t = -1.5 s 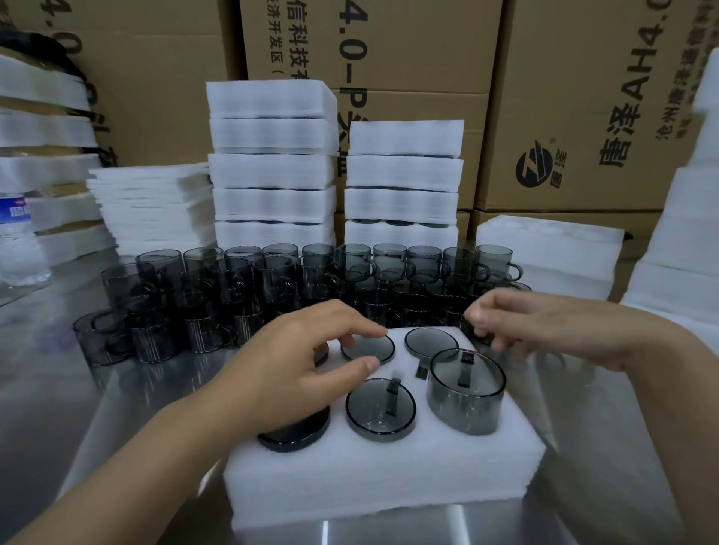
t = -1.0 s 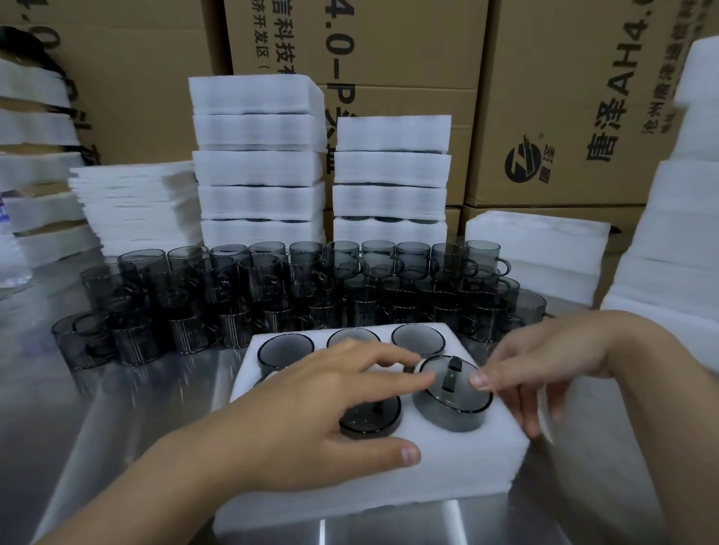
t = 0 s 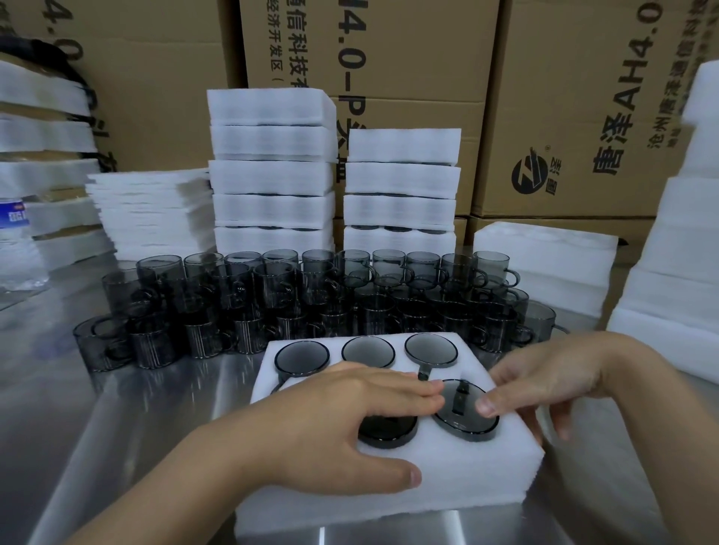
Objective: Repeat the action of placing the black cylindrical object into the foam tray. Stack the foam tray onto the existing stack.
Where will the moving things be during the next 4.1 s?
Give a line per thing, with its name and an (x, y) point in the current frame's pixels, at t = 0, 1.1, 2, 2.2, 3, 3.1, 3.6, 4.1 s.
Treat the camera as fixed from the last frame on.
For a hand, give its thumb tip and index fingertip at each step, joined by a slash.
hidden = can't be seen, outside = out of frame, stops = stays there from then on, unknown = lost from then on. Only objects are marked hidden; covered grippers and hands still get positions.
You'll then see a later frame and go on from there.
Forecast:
white foam tray: (393, 447) (393, 447) (393, 447) (393, 447) (393, 447) (384, 446) (459, 149) (415, 83)
left hand: (426, 475)/(464, 396) (426, 499)/(485, 428) (428, 493)/(486, 429) (429, 512)/(491, 434) (343, 445)/(336, 408) (327, 497)/(331, 408) (351, 169)/(393, 110) (363, 70)/(364, 55)
right hand: (471, 416)/(486, 433) (472, 418)/(482, 429) (471, 418)/(470, 425) (473, 423)/(468, 430) (454, 487)/(426, 422) (462, 500)/(422, 403) (558, 160)/(517, 107) (464, 72)/(456, 52)

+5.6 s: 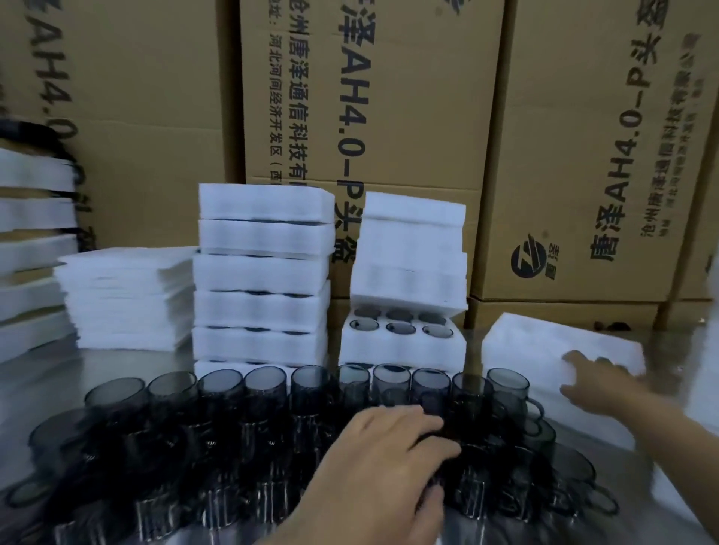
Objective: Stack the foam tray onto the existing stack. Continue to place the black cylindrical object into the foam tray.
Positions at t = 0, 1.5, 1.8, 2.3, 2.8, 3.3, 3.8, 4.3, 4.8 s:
white foam tray: (559, 357) outside outside outside outside outside outside outside outside
left hand: (448, 511)/(472, 488) (269, 483)/(276, 451) (281, 492)/(288, 471) (296, 519)/(300, 492) outside/(306, 517) outside/(307, 529) outside/(313, 544) (297, 536)/(321, 521) (298, 528)/(317, 516)
right hand: (561, 381)/(568, 354) outside outside outside outside/(334, 513) outside/(335, 517) (424, 490)/(415, 486) (412, 475)/(405, 454) (425, 477)/(408, 469)

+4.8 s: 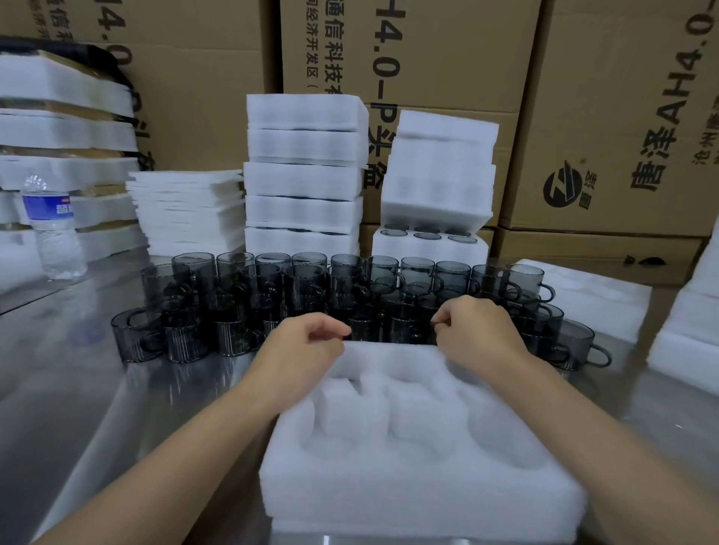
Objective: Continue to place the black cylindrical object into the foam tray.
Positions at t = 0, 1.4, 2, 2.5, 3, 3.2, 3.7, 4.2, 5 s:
smoky glass mug: (404, 321) (372, 322) (359, 334) (362, 332) (359, 322) (353, 317) (345, 334) (346, 342) (344, 358)
left hand: (341, 339)/(356, 330) (372, 345)/(366, 297) (381, 376)/(365, 288) (378, 371)/(361, 288) (381, 359)/(361, 296) (366, 335)/(353, 297) (339, 331)/(356, 295) (355, 341)/(357, 307) (363, 357)/(367, 327)
right hand: (443, 323)/(428, 320) (390, 306)/(381, 292) (366, 326)/(367, 307) (372, 319)/(367, 306) (373, 322)/(366, 304) (375, 316)/(361, 297) (369, 335)/(362, 313) (370, 337)/(358, 328) (366, 352)/(355, 341)

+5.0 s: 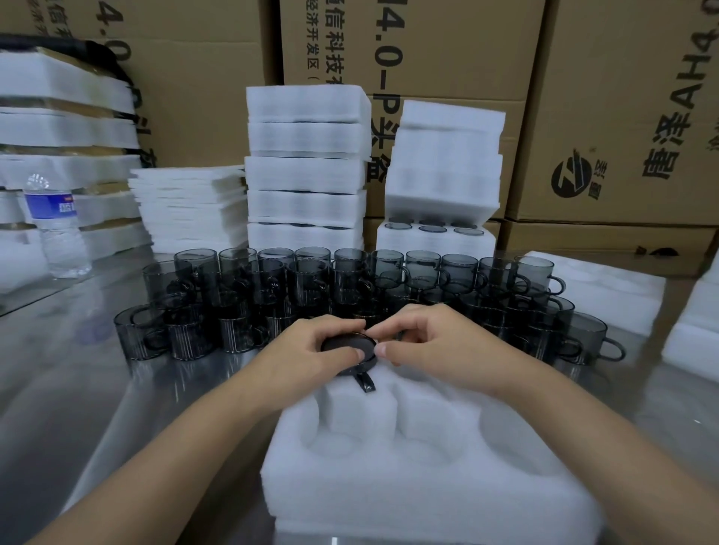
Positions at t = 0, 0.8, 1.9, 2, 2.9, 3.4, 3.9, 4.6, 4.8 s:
smoky glass mug: hidden (442, 310) (391, 269) (390, 272) (378, 291) (373, 297) (371, 298) (377, 304) (381, 300)
left hand: (368, 353)/(372, 322) (368, 351)/(380, 328) (374, 308)/(373, 274) (357, 294)/(368, 276) (362, 292)/(354, 288) (345, 292)/(353, 285) (338, 288)/(357, 288) (366, 324)/(356, 283) (371, 321)/(357, 286)
right hand: (371, 348)/(359, 336) (445, 289)/(439, 286) (404, 283)/(389, 264) (393, 302)/(378, 283) (381, 320)/(367, 309) (374, 332)/(374, 269) (373, 336)/(370, 257) (376, 331)/(370, 260) (375, 327)/(373, 254)

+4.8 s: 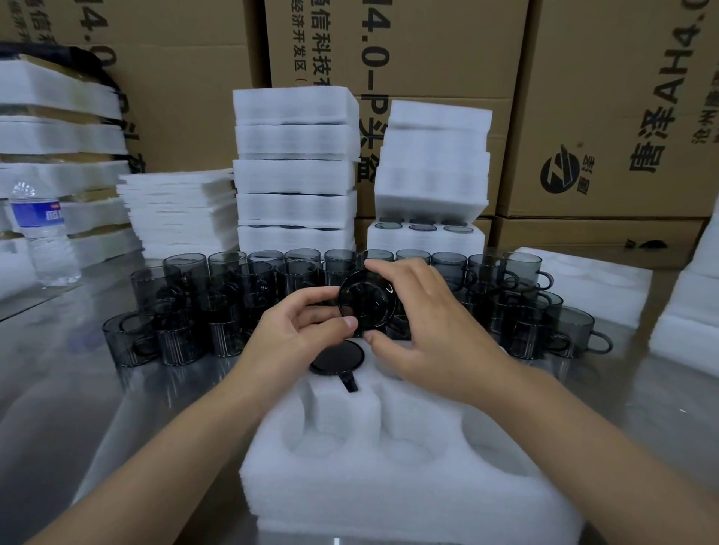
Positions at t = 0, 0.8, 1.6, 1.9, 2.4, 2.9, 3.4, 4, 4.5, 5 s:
smoky glass mug: (366, 300) (406, 318) (400, 350) (400, 352) (401, 360) stops
smoky glass mug: hidden hidden hidden hidden hidden hidden (422, 314) (425, 315) (422, 308) (397, 289)
left hand: (358, 322)/(344, 287) (354, 324)/(368, 315) (362, 333)/(375, 328) (364, 339)/(377, 332) (369, 356)/(388, 362) (366, 359)/(387, 362) (365, 358)/(385, 362) (365, 359)/(386, 362) (364, 358)/(385, 360) (372, 337)/(371, 296)
right hand: (362, 327)/(359, 255) (375, 308)/(388, 286) (381, 358)/(374, 327) (381, 366)/(372, 334) (390, 330)/(406, 358) (405, 324)/(400, 297) (424, 323)/(411, 311) (425, 325)/(422, 339) (430, 319)/(421, 312) (418, 301)/(400, 295)

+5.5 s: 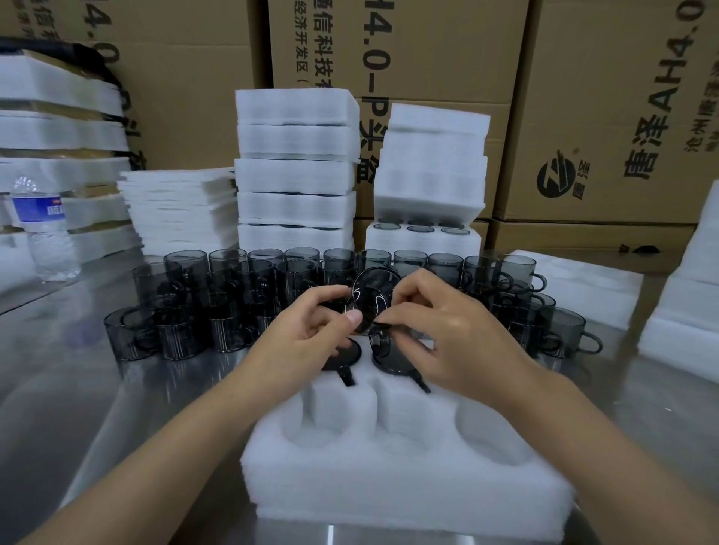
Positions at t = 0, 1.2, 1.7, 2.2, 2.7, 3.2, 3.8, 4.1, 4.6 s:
smoky glass mug: (375, 297) (372, 298) (374, 302) (376, 305) (375, 301) (372, 302) (379, 304) (384, 304) (454, 327)
left hand: (355, 314)/(353, 285) (347, 304)/(353, 287) (354, 310)/(353, 288) (359, 319)/(351, 287) (349, 309)/(354, 289) (353, 308)/(359, 294) (360, 313)/(357, 296) (367, 330)/(363, 296) (370, 345)/(382, 326)
right hand: (394, 328)/(380, 321) (385, 327)/(383, 264) (388, 329)/(382, 268) (389, 336)/(379, 270) (372, 343)/(377, 268) (374, 350)/(376, 270) (372, 343)/(379, 269) (375, 337)/(380, 268) (466, 324)/(440, 309)

